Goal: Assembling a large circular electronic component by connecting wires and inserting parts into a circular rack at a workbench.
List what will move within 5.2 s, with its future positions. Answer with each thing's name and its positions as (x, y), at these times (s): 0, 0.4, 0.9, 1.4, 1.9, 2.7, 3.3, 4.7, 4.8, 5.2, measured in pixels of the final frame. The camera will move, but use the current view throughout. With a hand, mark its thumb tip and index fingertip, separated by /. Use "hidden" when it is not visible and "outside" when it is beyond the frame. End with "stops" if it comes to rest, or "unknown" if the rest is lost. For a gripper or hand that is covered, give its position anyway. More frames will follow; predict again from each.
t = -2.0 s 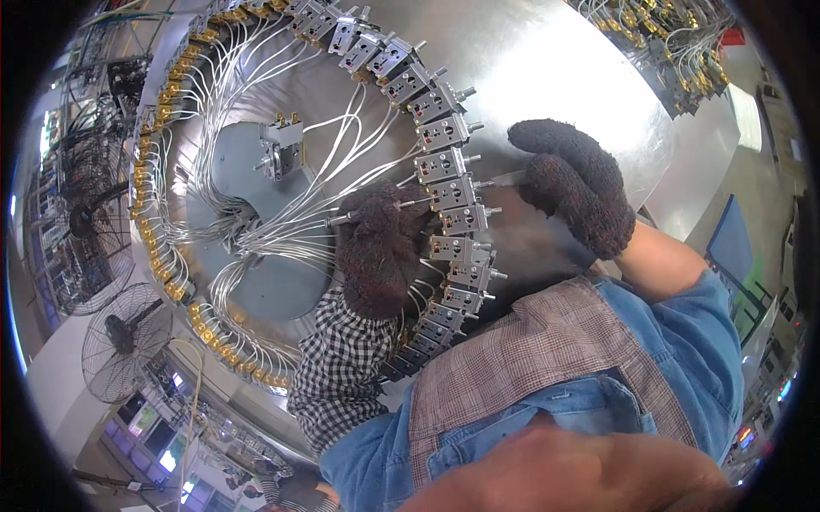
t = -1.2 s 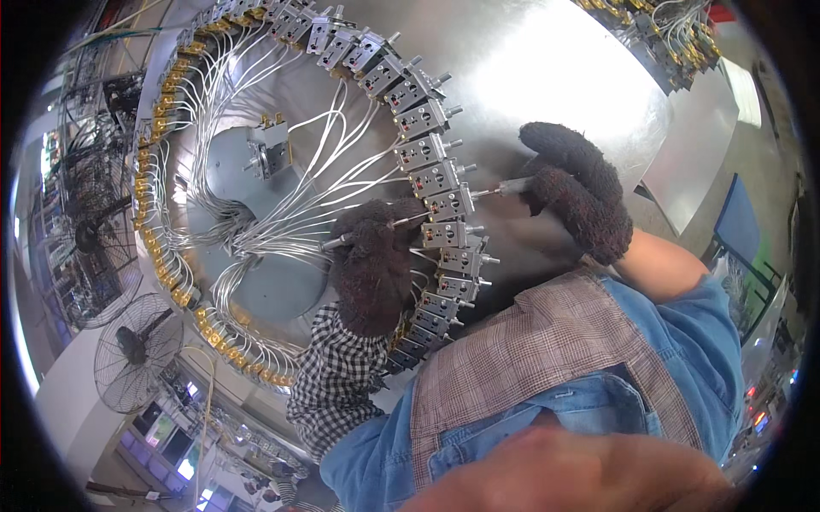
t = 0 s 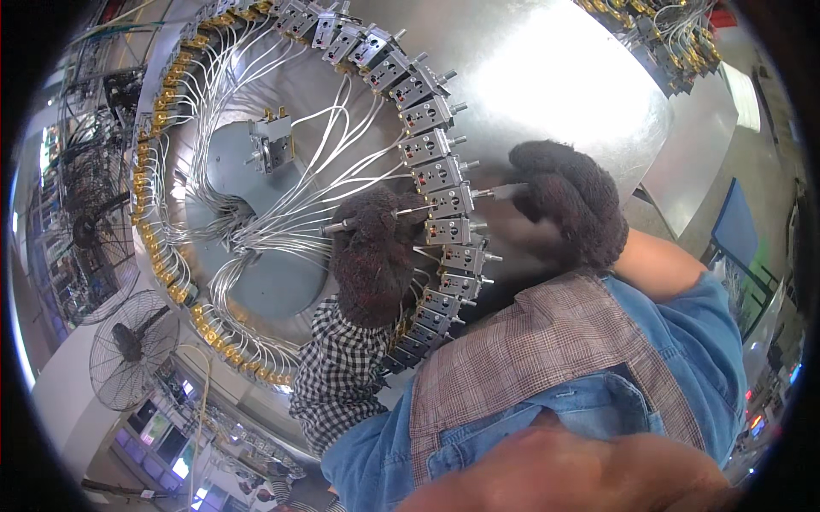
thin metal screwdriver: (372, 219) (376, 216) (378, 213) (377, 206) (380, 205) (376, 199) (381, 195) (392, 198) (390, 205) (401, 203)
gray-handled adjusting screwdriver: (510, 191) (511, 187) (510, 186) (515, 179) (518, 177) (521, 173) (527, 166) (556, 166) (555, 183) (553, 192)
left hand: (375, 213)/(380, 196) (374, 211)/(382, 198) (383, 204)/(386, 203) (378, 199)/(388, 187) (379, 198)/(390, 190) (383, 194)/(396, 180) (391, 192)/(399, 180) (423, 194)/(422, 180) (421, 195)/(416, 182) (403, 192)/(424, 184)
right hand: (530, 206)/(520, 166) (534, 195)/(533, 143) (531, 201)/(523, 161) (536, 199)/(528, 151) (542, 188)/(534, 151) (544, 184)/(534, 143) (548, 174)/(543, 142) (588, 157)/(572, 122) (590, 175)/(576, 130) (579, 189)/(572, 146)

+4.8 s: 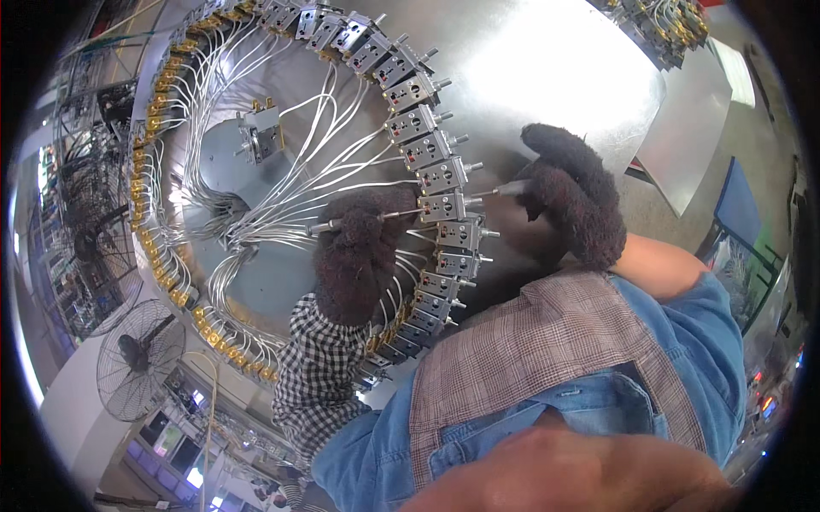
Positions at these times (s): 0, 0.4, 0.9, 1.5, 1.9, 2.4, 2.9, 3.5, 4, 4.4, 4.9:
thin metal screwdriver: (359, 220) (365, 220) (364, 213) (369, 208) (369, 203) (371, 203) (372, 201) (374, 200) (375, 197) (375, 192) (370, 202)
gray-handled adjusting screwdriver: (511, 189) (509, 198) (514, 200) (523, 200) (516, 193) (518, 191) (523, 192) (525, 190) (524, 188) (523, 184) (545, 178)
left hand: (386, 210)/(382, 198) (366, 210)/(385, 201) (361, 208)/(371, 192) (370, 196)/(383, 186) (379, 199)/(386, 184) (394, 204)/(396, 185) (369, 190)/(389, 179) (378, 194)/(395, 177) (385, 192)/(399, 175) (405, 187)/(413, 178) (397, 200)/(404, 187)
right hand: (545, 179)/(531, 136) (535, 195)/(527, 152) (536, 211)/(533, 162) (543, 207)/(544, 160) (534, 219)/(531, 181) (549, 192)/(530, 164) (548, 198)/(537, 157) (543, 202)/(537, 155) (539, 213)/(539, 165) (542, 210)/(537, 162) (563, 190)/(552, 153)

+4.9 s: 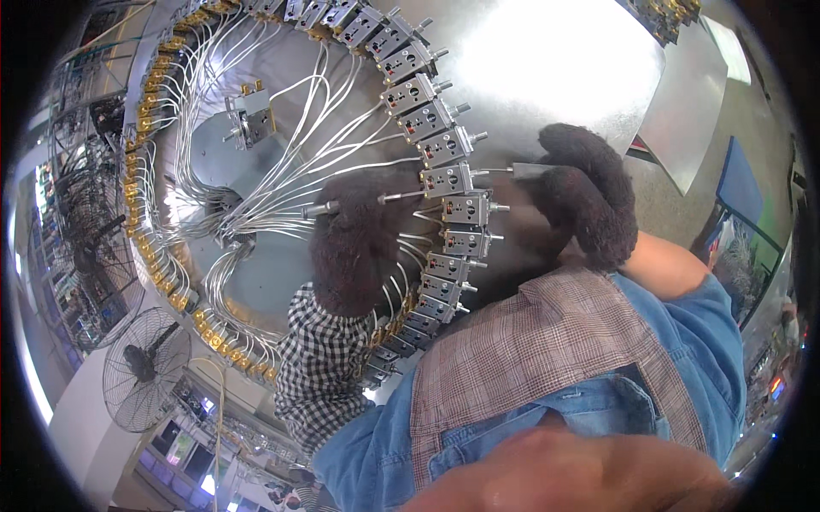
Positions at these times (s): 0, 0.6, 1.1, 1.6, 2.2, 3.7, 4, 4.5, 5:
thin metal screwdriver: (359, 204) (283, 278) (227, 319) (228, 276) (213, 245) (303, 60) (312, 57) (306, 59) (299, 50)
gray-handled adjusting screwdriver: (528, 170) (465, 190) (446, 179) (437, 135) hidden outside outside outside outside
ring of wired metal thermostats: (284, 187) (267, 203) (266, 217) (261, 206) (235, 146) (229, 118) stops
left hand: (384, 200)/(391, 186) (285, 269)/(291, 242) (239, 299)/(229, 289) (245, 268)/(240, 257) (227, 232)/(229, 224) (316, 46)/(339, 32) (333, 42)/(341, 38) (336, 43)/(334, 38) (301, 36)/(327, 30)
right hand: (546, 181)/(535, 145) (487, 209)/(464, 181) (475, 196)/(450, 169) (448, 116)/(423, 100) outside outside outside outside outside

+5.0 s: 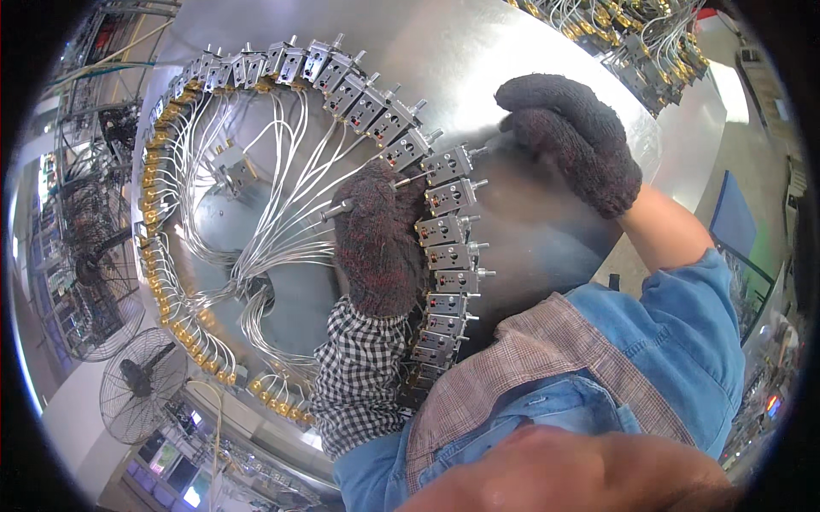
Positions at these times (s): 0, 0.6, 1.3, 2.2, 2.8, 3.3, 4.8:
thin metal screwdriver: (370, 196) (373, 197) (373, 193) (371, 194) (369, 196) (369, 195) (369, 220)
gray-handled adjusting screwdriver: (500, 142) (496, 143) (497, 136) (496, 139) (494, 138) (495, 136) (513, 177)
left hand: (375, 187)/(395, 167) (385, 193)/(383, 173) (393, 180)/(394, 169) (385, 180)/(386, 166) (370, 183)/(377, 168) (387, 183)/(396, 168) (362, 213)/(379, 199)
right hand: (530, 123)/(508, 103) (527, 114)/(507, 94) (517, 116)/(501, 93) (517, 106)/(497, 82) (520, 110)/(498, 90) (519, 112)/(496, 86) (543, 158)/(526, 132)

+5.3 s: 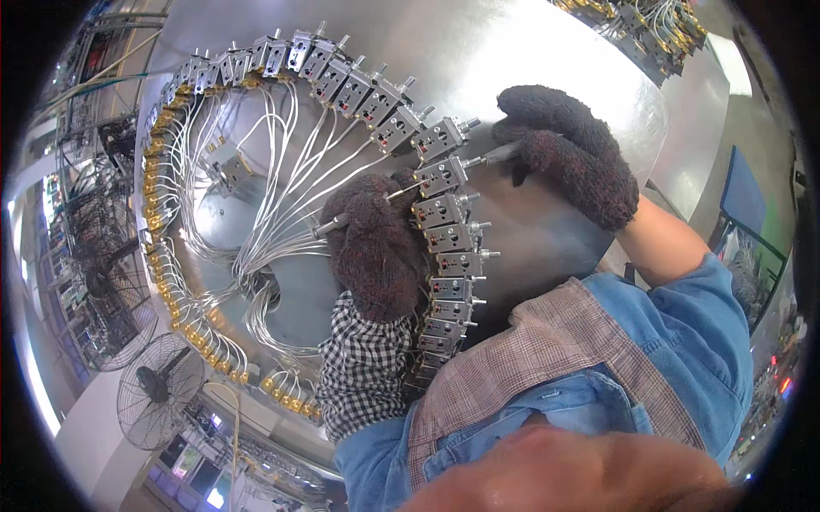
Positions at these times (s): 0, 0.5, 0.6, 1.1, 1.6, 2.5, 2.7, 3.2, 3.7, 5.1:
left hand: (357, 203)/(374, 184) (357, 214)/(383, 190) (360, 214)/(383, 190) (380, 192)/(381, 179) (387, 191)/(389, 179) (388, 195)/(391, 182) (389, 187)/(390, 176) (388, 188)/(394, 175) (378, 190)/(383, 181) (371, 193)/(398, 174)
right hand: (532, 132)/(509, 102) (528, 131)/(505, 105) (526, 132)/(506, 107) (517, 127)/(504, 90) (509, 139)/(504, 100) (525, 122)/(506, 102) (522, 119)/(503, 104) (521, 135)/(505, 100) (524, 122)/(504, 101) (527, 130)/(509, 98)

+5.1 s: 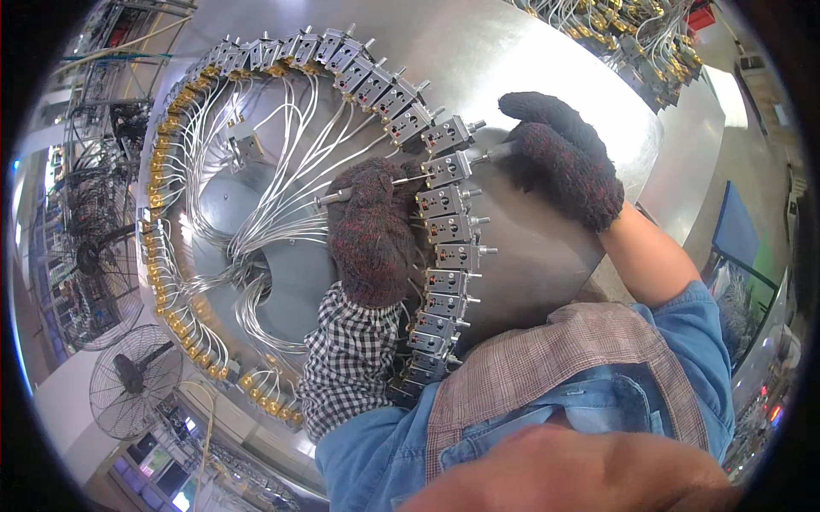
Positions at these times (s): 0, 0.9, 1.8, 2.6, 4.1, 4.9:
thin metal screwdriver: (370, 188) (371, 221) stops
gray-handled adjusting screwdriver: (501, 151) (500, 187) stops
left hand: (373, 177)/(400, 163) (367, 218)/(391, 200) (369, 210)/(394, 205) (416, 218)/(415, 202) (413, 215)/(405, 195) (380, 218)/(399, 198)
right hand: (525, 136)/(510, 109) (531, 174)/(517, 135) (520, 172)/(514, 140) (520, 159)/(512, 133) (530, 166)/(514, 135) (529, 164)/(515, 132)

